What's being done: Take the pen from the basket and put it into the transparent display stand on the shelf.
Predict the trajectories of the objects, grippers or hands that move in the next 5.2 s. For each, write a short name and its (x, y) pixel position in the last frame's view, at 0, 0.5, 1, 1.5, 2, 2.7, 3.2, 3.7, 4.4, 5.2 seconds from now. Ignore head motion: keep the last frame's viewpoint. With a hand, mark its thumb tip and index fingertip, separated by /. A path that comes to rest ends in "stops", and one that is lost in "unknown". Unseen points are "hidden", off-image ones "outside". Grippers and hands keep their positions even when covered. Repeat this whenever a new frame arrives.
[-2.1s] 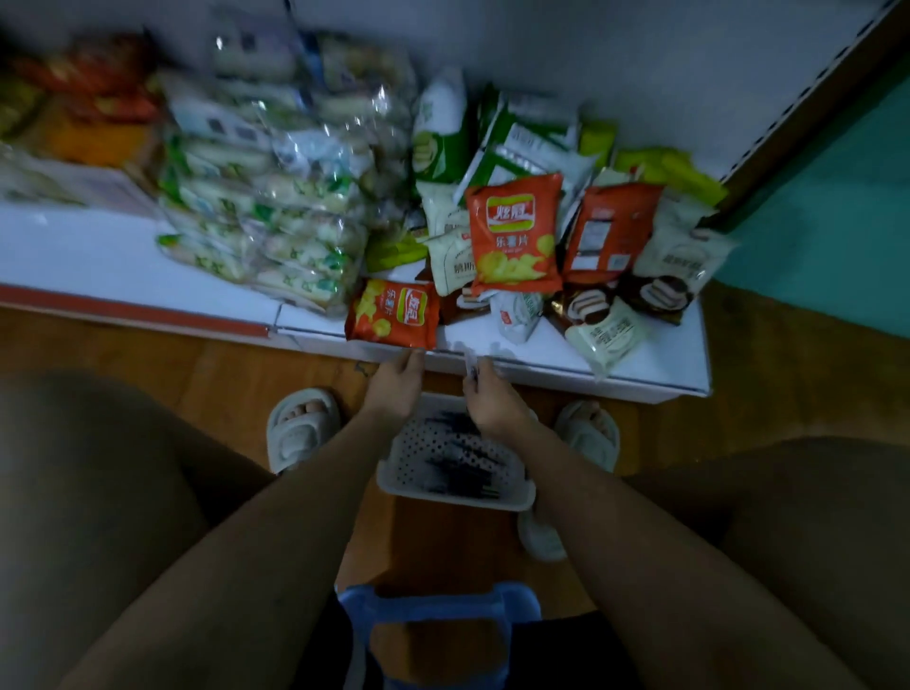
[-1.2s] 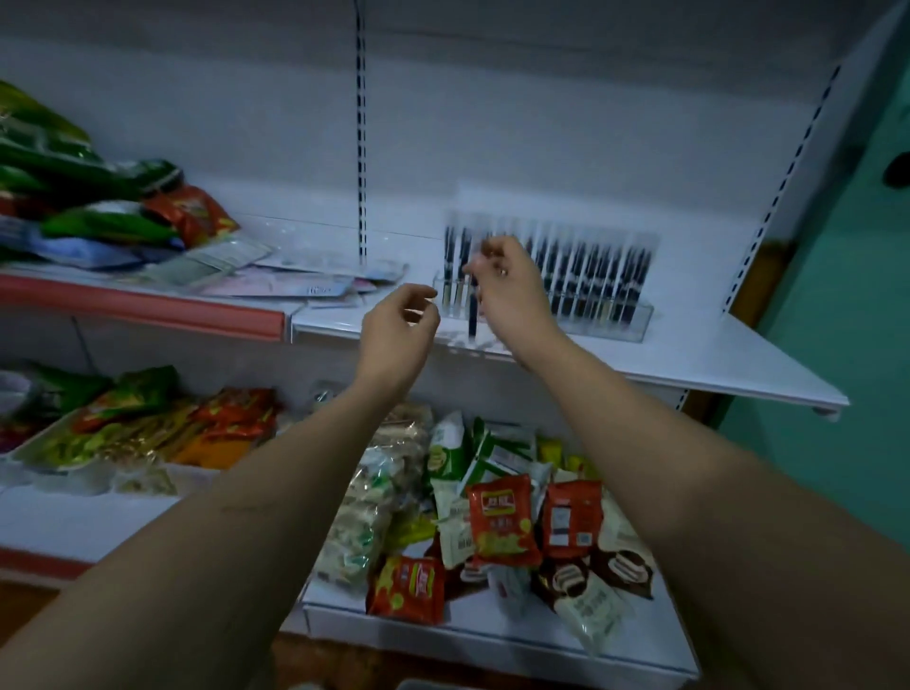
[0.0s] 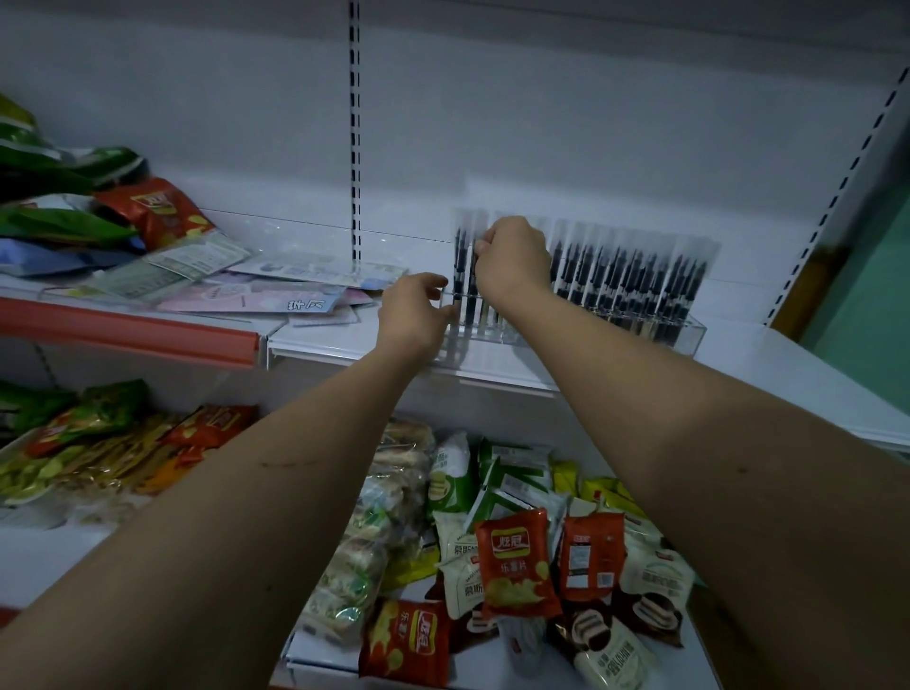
black pen with clear cap: hidden hidden hidden hidden hidden outside (488, 561) (521, 293) (496, 265) (511, 273)
left hand: (453, 304)/(439, 275) (449, 365)/(442, 345) (443, 622)/(450, 621) outside outside (430, 686)/outside (439, 506)/(456, 516) (458, 312)/(445, 287) (476, 319)/(441, 270) (474, 302)/(435, 274)
right hand: (497, 252)/(485, 259) (477, 361)/(478, 345) (484, 677)/(492, 658) outside outside outside (479, 528)/(474, 529) (532, 245)/(525, 244) (507, 222)/(500, 223) (504, 257)/(510, 262)

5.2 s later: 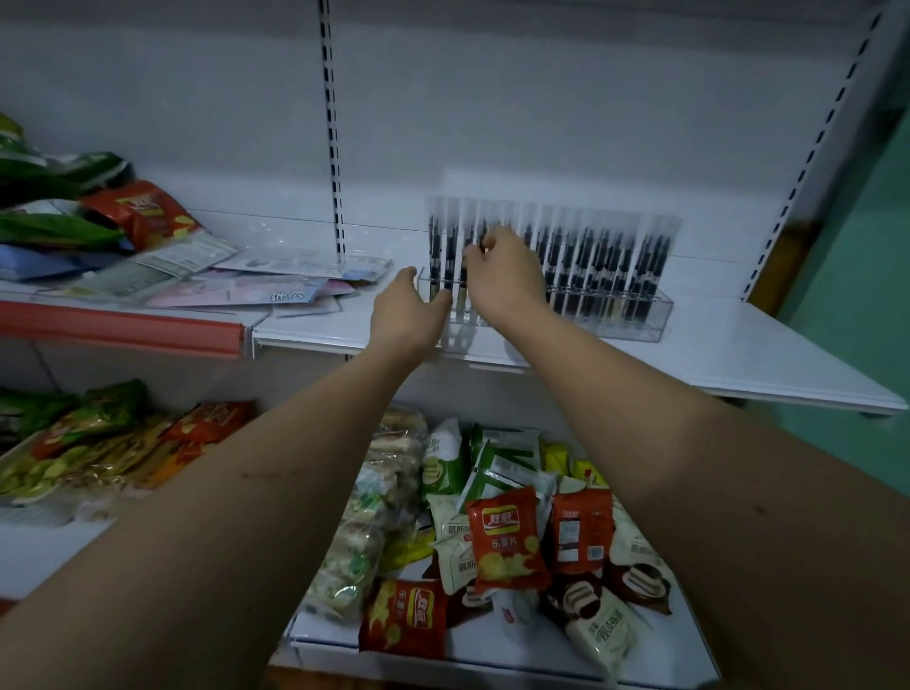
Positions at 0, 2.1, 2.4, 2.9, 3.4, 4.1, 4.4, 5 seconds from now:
black pen with clear cap: hidden hidden outside (500, 642) (514, 357) (488, 211) (481, 249) (486, 247)
left hand: (448, 286)/(411, 262) outside outside (438, 552)/(446, 547) (424, 314)/(438, 314) (451, 290)/(419, 258) (447, 291)/(417, 263) (446, 294)/(418, 269)
right hand: (473, 241)/(481, 246) outside outside (492, 612)/(489, 617) (524, 303)/(511, 317) (497, 168)/(493, 176) (484, 208)/(480, 216) (507, 237)/(492, 241)

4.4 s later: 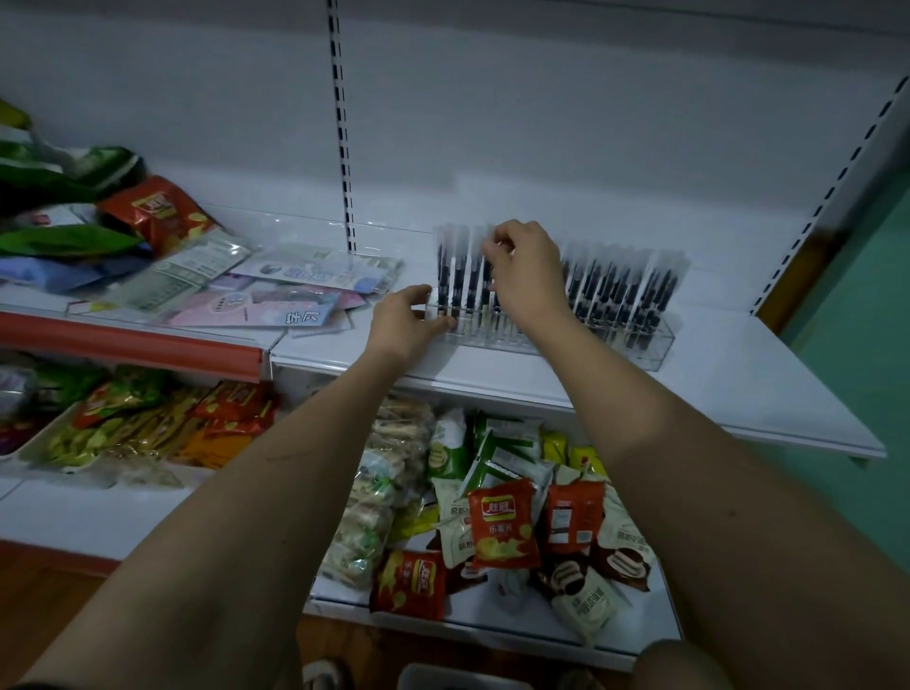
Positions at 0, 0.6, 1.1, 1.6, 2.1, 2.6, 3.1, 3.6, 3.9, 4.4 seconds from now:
black pen with clear cap: hidden hidden hidden hidden hidden hidden hidden outside (481, 654) (491, 482)
left hand: (453, 316)/(425, 283) (453, 319)/(426, 288) (439, 318)/(416, 304) (434, 509)/(437, 503) (435, 662)/(442, 683) outside (423, 685)/outside (429, 658)/(436, 681) (441, 590)/(446, 587) (458, 432)/(471, 446)
right hand: (492, 243)/(488, 247) (514, 270)/(499, 273) (487, 306)/(505, 304) (460, 545)/(473, 523) outside outside outside outside (475, 628)/(471, 644) (486, 442)/(479, 461)

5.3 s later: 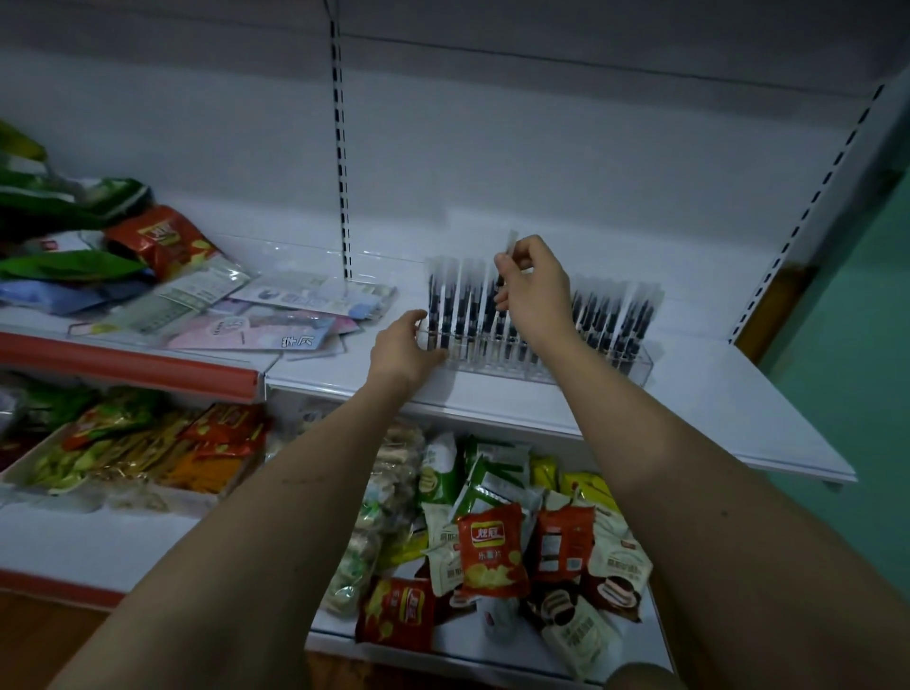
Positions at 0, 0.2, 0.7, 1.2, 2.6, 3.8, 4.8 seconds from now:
black pen with clear cap: (500, 283) (488, 313) hidden hidden hidden hidden hidden
black pen with clear cap: hidden hidden hidden hidden hidden (483, 500) (505, 320)
left hand: (446, 349)/(421, 309) (442, 346)/(422, 310) (444, 345)/(412, 317) (433, 471)/(440, 461) outside (436, 483)/(446, 480) (445, 350)/(422, 309)
right hand: (503, 256)/(508, 268) (487, 285)/(495, 297) (492, 319)/(503, 334) (472, 504)/(478, 483) outside (489, 463)/(478, 478) (523, 306)/(516, 311)

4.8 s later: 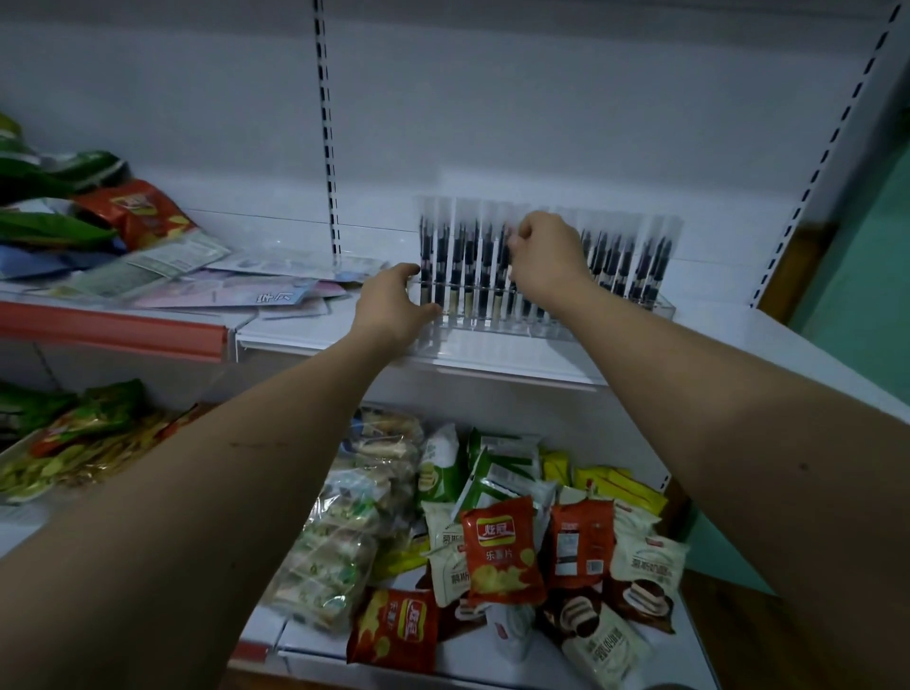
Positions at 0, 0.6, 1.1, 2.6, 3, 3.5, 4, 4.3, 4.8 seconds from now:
black pen with clear cap: hidden hidden hidden hidden outside (482, 659) (508, 387) (528, 240) (524, 237)
left hand: (440, 302)/(413, 260) (433, 298)/(407, 277) (429, 474)/(430, 458) outside outside (415, 592)/(417, 577) (430, 362)/(434, 349) (420, 298)/(402, 270) (447, 300)/(413, 259)
right hand: (525, 247)/(518, 255) (498, 287)/(511, 283) (488, 483)/(502, 460) outside outside (472, 622)/(467, 630) (508, 349)/(512, 347) (538, 199)/(537, 198) (538, 184)/(538, 190)

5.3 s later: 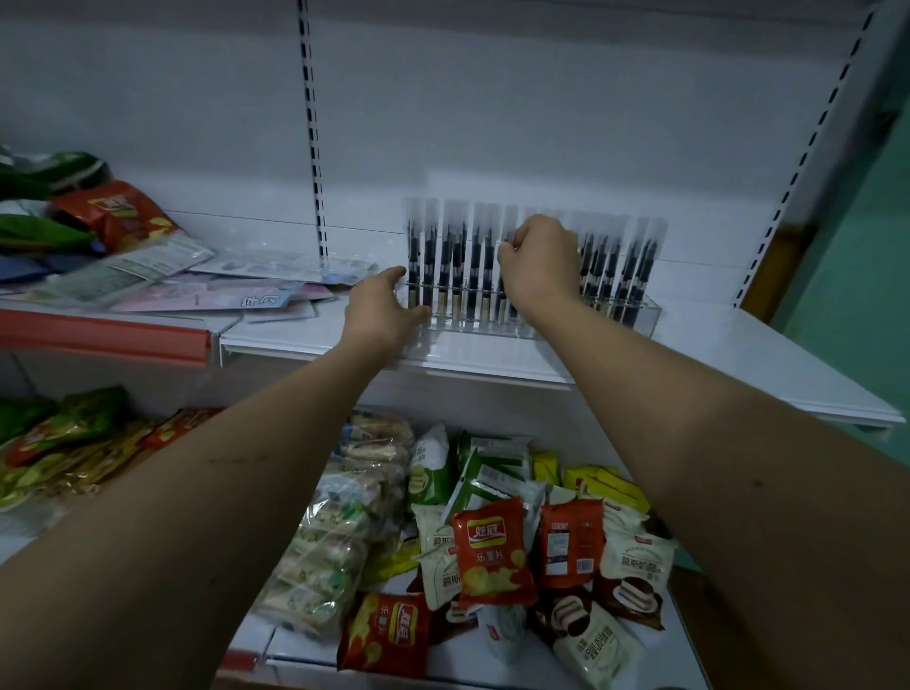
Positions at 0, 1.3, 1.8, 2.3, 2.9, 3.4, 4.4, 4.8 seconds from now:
black pen with clear cap: hidden hidden hidden hidden outside (464, 564) (540, 231) (521, 272)
left hand: (427, 305)/(398, 261) (402, 641)/(413, 648) outside outside (400, 671)/(411, 688) (405, 504)/(419, 513) (445, 302)/(401, 258) (433, 305)/(400, 271)
right hand: (515, 239)/(512, 253) outside outside outside outside (454, 540)/(453, 558) (547, 178)/(545, 196) (526, 231)/(534, 263)

